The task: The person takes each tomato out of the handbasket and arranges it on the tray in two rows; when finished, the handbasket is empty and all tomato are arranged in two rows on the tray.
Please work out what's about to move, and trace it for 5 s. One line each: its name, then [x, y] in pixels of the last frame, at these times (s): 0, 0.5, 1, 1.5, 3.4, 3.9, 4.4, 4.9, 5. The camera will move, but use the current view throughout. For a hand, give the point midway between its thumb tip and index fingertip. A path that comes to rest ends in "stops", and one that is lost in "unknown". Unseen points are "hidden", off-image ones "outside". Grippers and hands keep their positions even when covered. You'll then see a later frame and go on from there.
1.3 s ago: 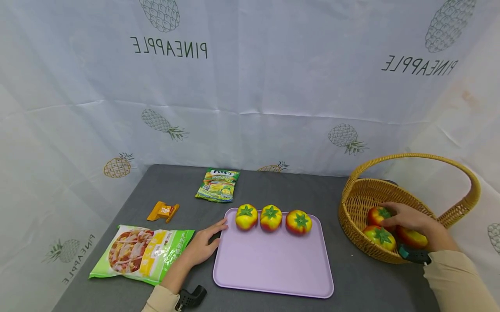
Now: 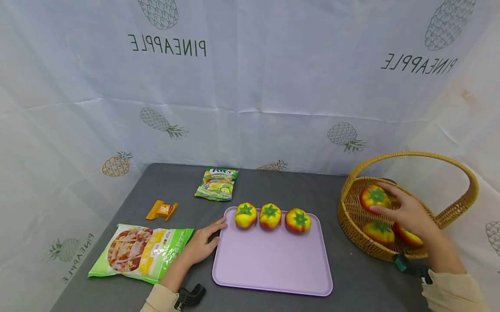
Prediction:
red and yellow tomato: [375, 199] [355, 208] [323, 222] [286, 240] [243, 248] stops
right hand: [379, 195] [357, 207] [323, 221] [284, 239] [236, 246] [238, 245] [257, 237] [304, 225] [315, 222]

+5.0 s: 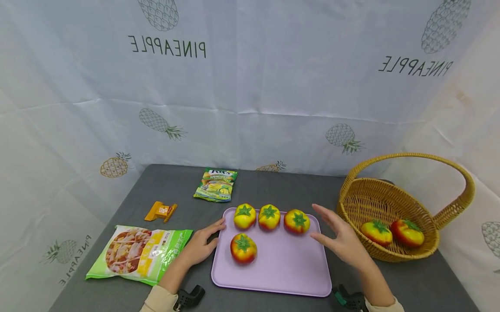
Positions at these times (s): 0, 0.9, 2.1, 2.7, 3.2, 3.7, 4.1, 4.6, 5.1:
red and yellow tomato: [377, 233] [377, 233] [377, 233] [376, 233] [374, 229] [373, 217] [359, 217] [329, 229] [297, 245]
right hand: [314, 223] [390, 205] [377, 227] [375, 233] [373, 227] [373, 214] [361, 215] [329, 228] [295, 245]

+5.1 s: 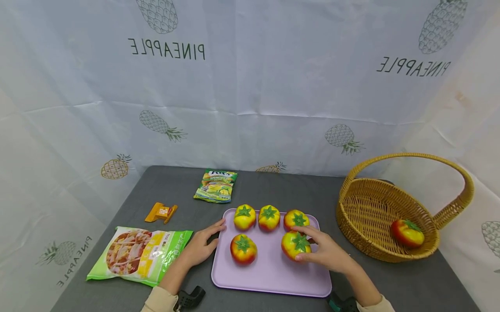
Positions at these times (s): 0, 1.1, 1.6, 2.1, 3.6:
red and yellow tomato: [296, 245] [271, 249] stops
right hand: [294, 246] [266, 248] [266, 246] [268, 247] [360, 217]

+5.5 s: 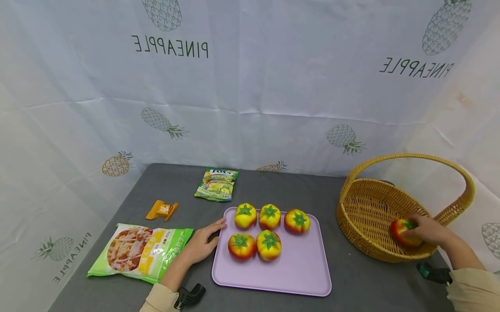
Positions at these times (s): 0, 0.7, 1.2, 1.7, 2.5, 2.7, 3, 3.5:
red and yellow tomato: [406, 232] [398, 228] [384, 216] [361, 219] [309, 248] [302, 251] [298, 250] hidden
right hand: [409, 229] [398, 223] [384, 215] [361, 217] [306, 249] [299, 251] [296, 252] unknown

